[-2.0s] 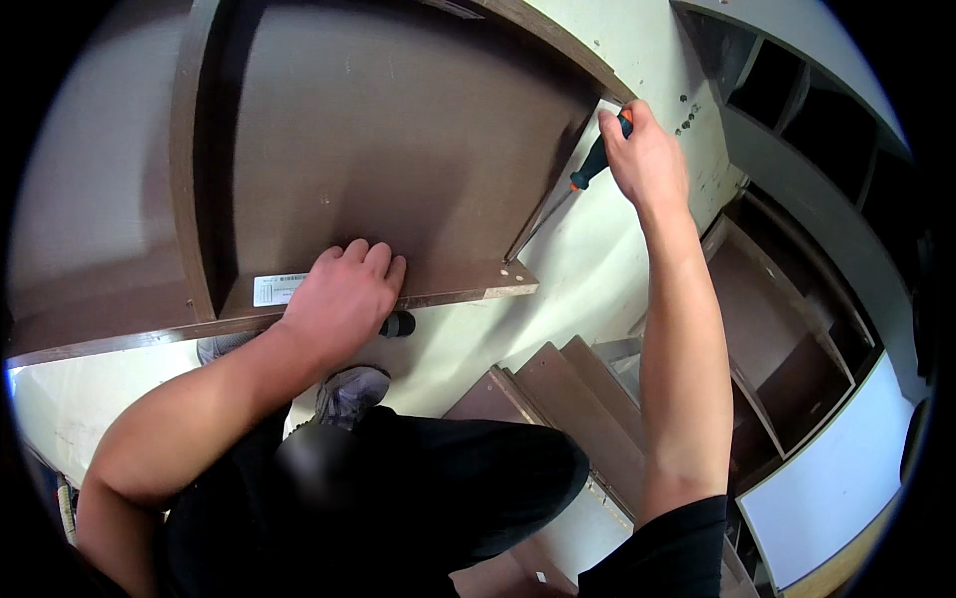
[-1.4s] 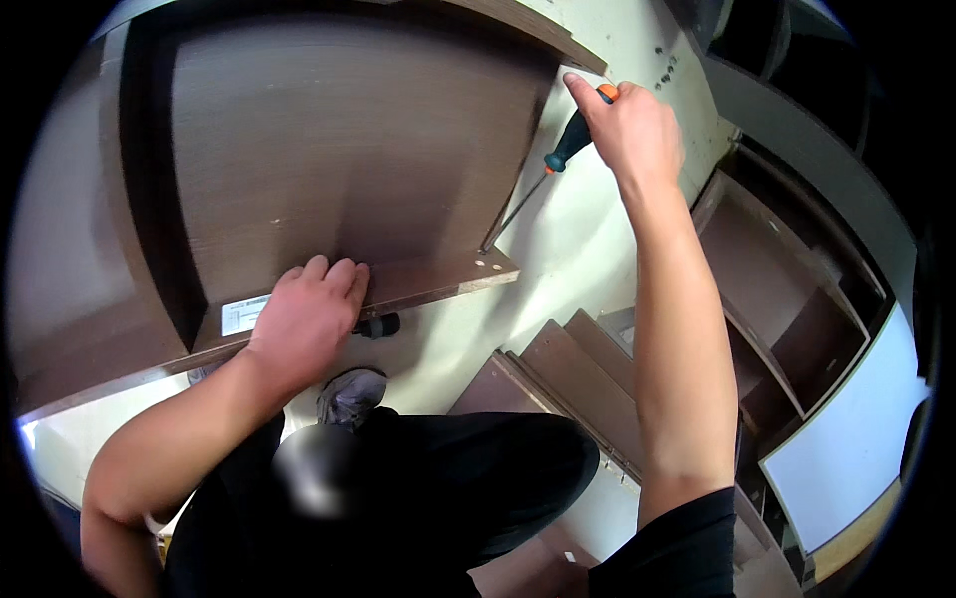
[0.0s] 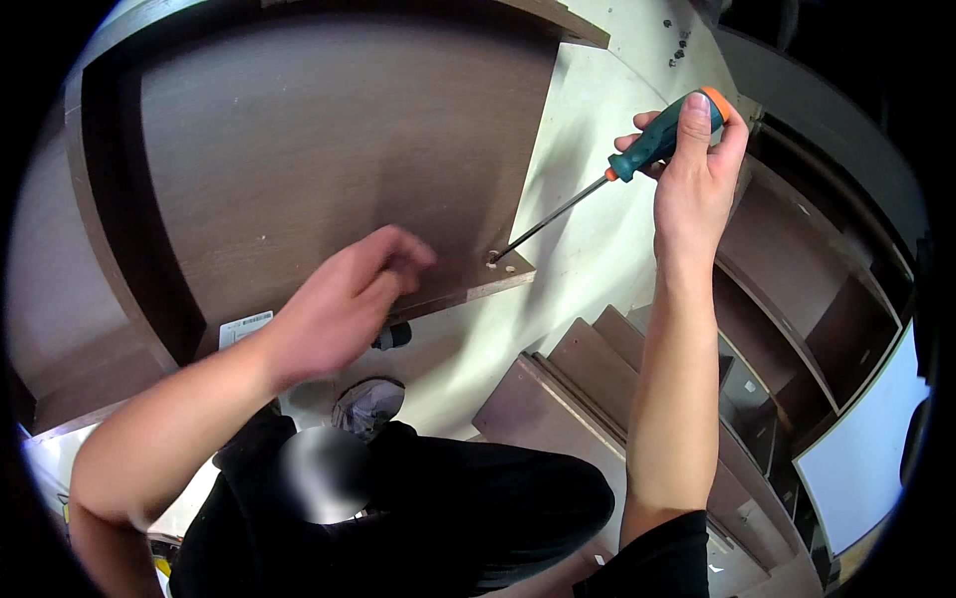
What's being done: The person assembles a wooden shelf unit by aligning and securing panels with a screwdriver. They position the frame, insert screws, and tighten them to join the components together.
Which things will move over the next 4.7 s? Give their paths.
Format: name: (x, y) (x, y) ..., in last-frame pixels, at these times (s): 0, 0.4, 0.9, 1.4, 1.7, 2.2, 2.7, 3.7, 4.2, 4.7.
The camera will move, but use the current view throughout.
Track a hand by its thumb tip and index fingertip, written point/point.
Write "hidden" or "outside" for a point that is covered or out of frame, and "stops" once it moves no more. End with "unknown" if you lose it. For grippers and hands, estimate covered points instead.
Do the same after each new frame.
green and orange screwdriver: (614, 173) (642, 196) (651, 221) (652, 244) (651, 254) (650, 236) (612, 210) (534, 160) (550, 157) (550, 166)
left hand: (406, 276)/(416, 255) (500, 221)/(500, 239) (500, 256)/(497, 253) (494, 262)/(494, 258) (488, 254)/(486, 254) (488, 271)/(480, 265) (451, 316)/(460, 280) (450, 317)/(460, 281) (453, 319)/(459, 281) (462, 317)/(461, 283)
right hand: (698, 97)/(692, 101) (724, 127)/(720, 129) (738, 165)/(732, 162) (741, 197)/(736, 185) (744, 209)/(738, 195) (748, 196)/(740, 187) (699, 154)/(698, 156) (577, 57)/(581, 34) (582, 67)/(606, 52) (563, 48)/(568, 64)

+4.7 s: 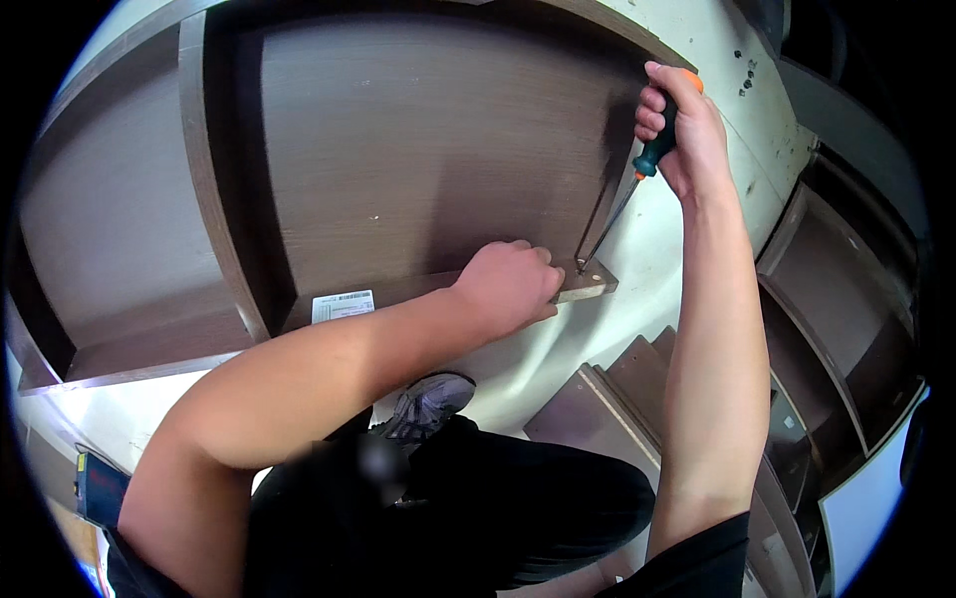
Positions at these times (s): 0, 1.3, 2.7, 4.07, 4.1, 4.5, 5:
green and orange screwdriver: (639, 173) (630, 158) (421, 232) (634, 287) (628, 287) (494, 303) (83, 498)
dark brown wooden shelf unit: (127, 224) (127, 224) (155, 173) (194, 171) stops
left hand: (544, 311)/(545, 280) (536, 300)/(539, 272) (61, 302)/(77, 308) (126, 389)/(130, 380) (118, 401)/(119, 388) (41, 334)/(63, 360) (91, 335)/(99, 323)
right hand: (653, 70)/(656, 84) (634, 77)/(642, 92) (340, 291)/(346, 281) (566, 285)/(572, 276) (566, 288)/(572, 276) (438, 275)/(466, 246) unknown

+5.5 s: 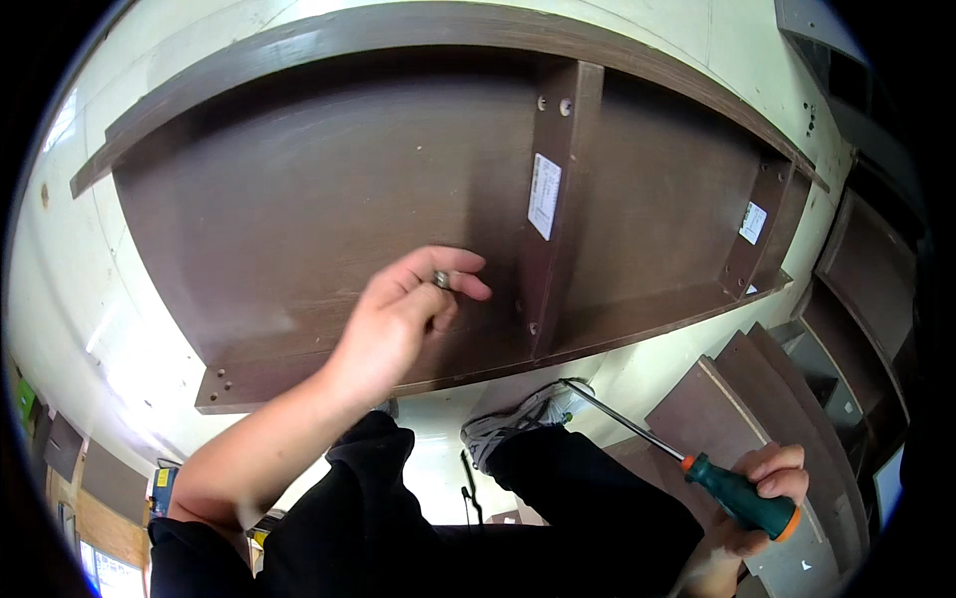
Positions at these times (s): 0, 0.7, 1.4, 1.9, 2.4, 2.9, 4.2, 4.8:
green and orange screwdriver: (689, 463) (790, 427) (783, 435) (789, 429) (784, 439) (810, 303) (643, 220) (610, 228)
small metal cam lock: (441, 280) (447, 334) (580, 363) (579, 353) (579, 358) (605, 318) (591, 348) hidden
left hand: (446, 288)/(473, 276) (445, 336)/(452, 318) (574, 357)/(591, 353) (572, 339)/(590, 353) (575, 330)/(593, 367) (599, 329)/(596, 315) (585, 297)/(579, 259) (505, 261)/(515, 256)

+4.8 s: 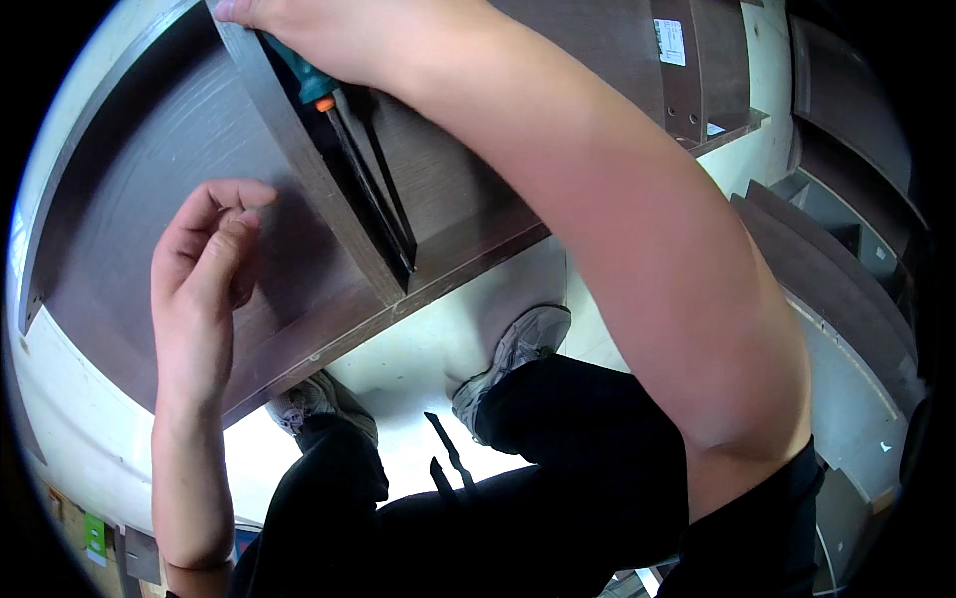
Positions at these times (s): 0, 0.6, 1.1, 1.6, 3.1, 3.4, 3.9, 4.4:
green and orange screwdriver: (324, 103) (334, 100) (353, 99) outside (401, 117) (381, 138) (402, 119) (390, 135)
left hand: (246, 214)/(270, 203) (269, 226)/(283, 213) (387, 264)/(332, 208) (359, 277)/(369, 257) (368, 307)/(352, 306) (371, 300)/(355, 299) (376, 292)/(353, 291) (384, 298)/(361, 297)

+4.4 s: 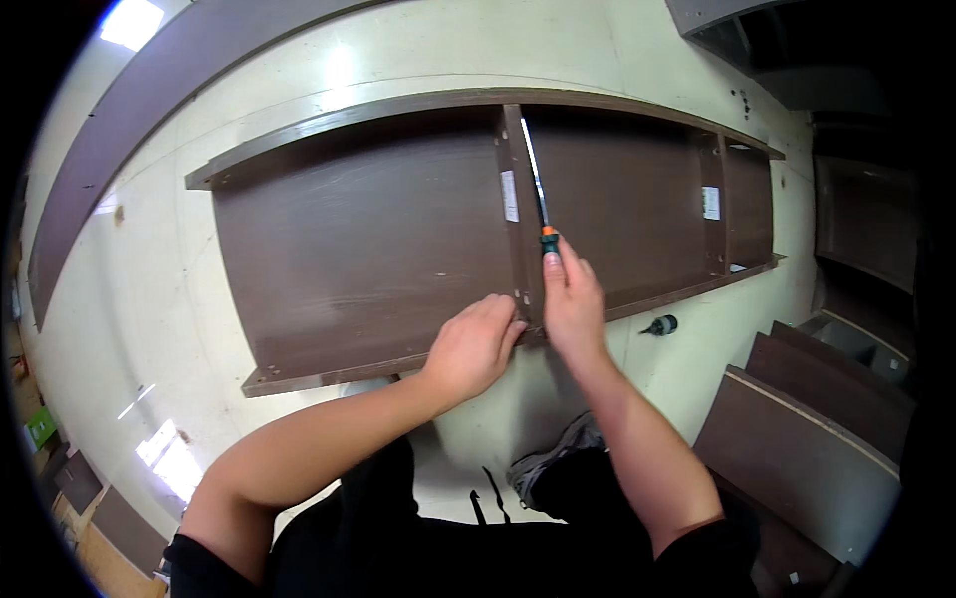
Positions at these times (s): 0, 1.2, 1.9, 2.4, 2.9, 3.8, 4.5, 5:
green and orange screwdriver: (548, 232) (536, 316) (472, 313) (347, 290) (293, 283) (276, 287) (260, 289) (259, 293)
small metal cam lock: hidden (398, 221) (324, 238) (252, 200) (244, 178) (243, 173) (226, 178) (227, 177)
left hand: (522, 326)/(506, 322) (379, 227)/(392, 212) (305, 233)/(322, 226) (239, 198)/(260, 195) (235, 176)/(247, 173) (236, 175)/(241, 173) (248, 292)/(286, 287) (249, 292)/(278, 294)
right hand: (552, 257)/(559, 237) (539, 339)/(550, 334) (483, 337)/(495, 319) (377, 316)/(379, 304) (309, 331)/(317, 313) (292, 364)/(308, 323) (271, 356)/(292, 330) (264, 351)/(282, 341)

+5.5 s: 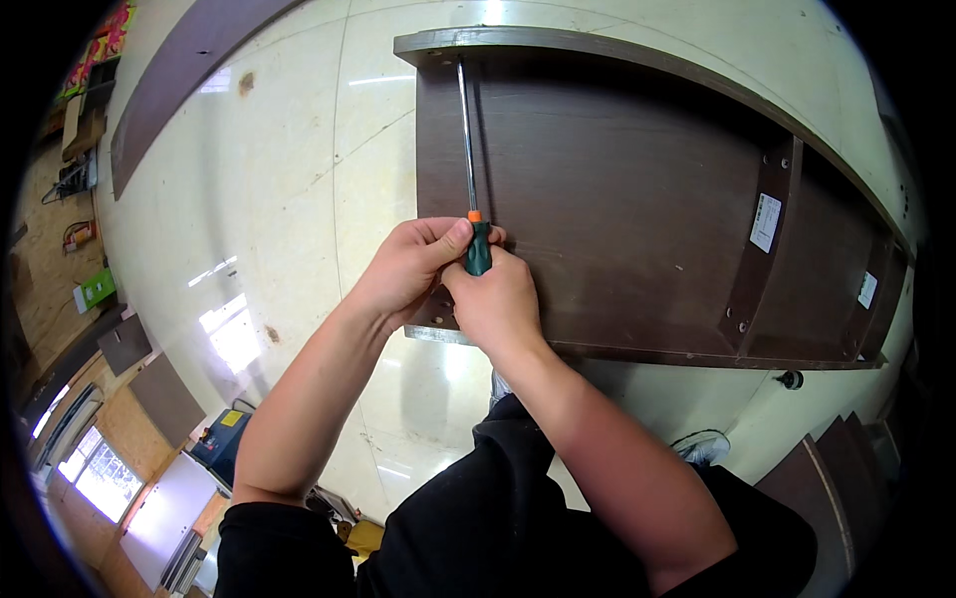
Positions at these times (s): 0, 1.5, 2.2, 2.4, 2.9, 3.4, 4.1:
green and orange screwdriver: (474, 217) (819, 382) (817, 462) (794, 491) (893, 308) (888, 193) (898, 217)
left hand: (465, 218)/(493, 237) (421, 331)/(428, 298) (413, 333)/(415, 312) (416, 328)/(411, 316) (773, 259)/(793, 220) (784, 282)/(805, 229) (814, 285)/(813, 259)
right hand: (447, 260)/(456, 273) (811, 383)/(817, 380) (807, 477)/(816, 473) (782, 497)/(785, 499) (889, 311)/(890, 309) (890, 204)/(888, 202) (887, 226)/(888, 215)

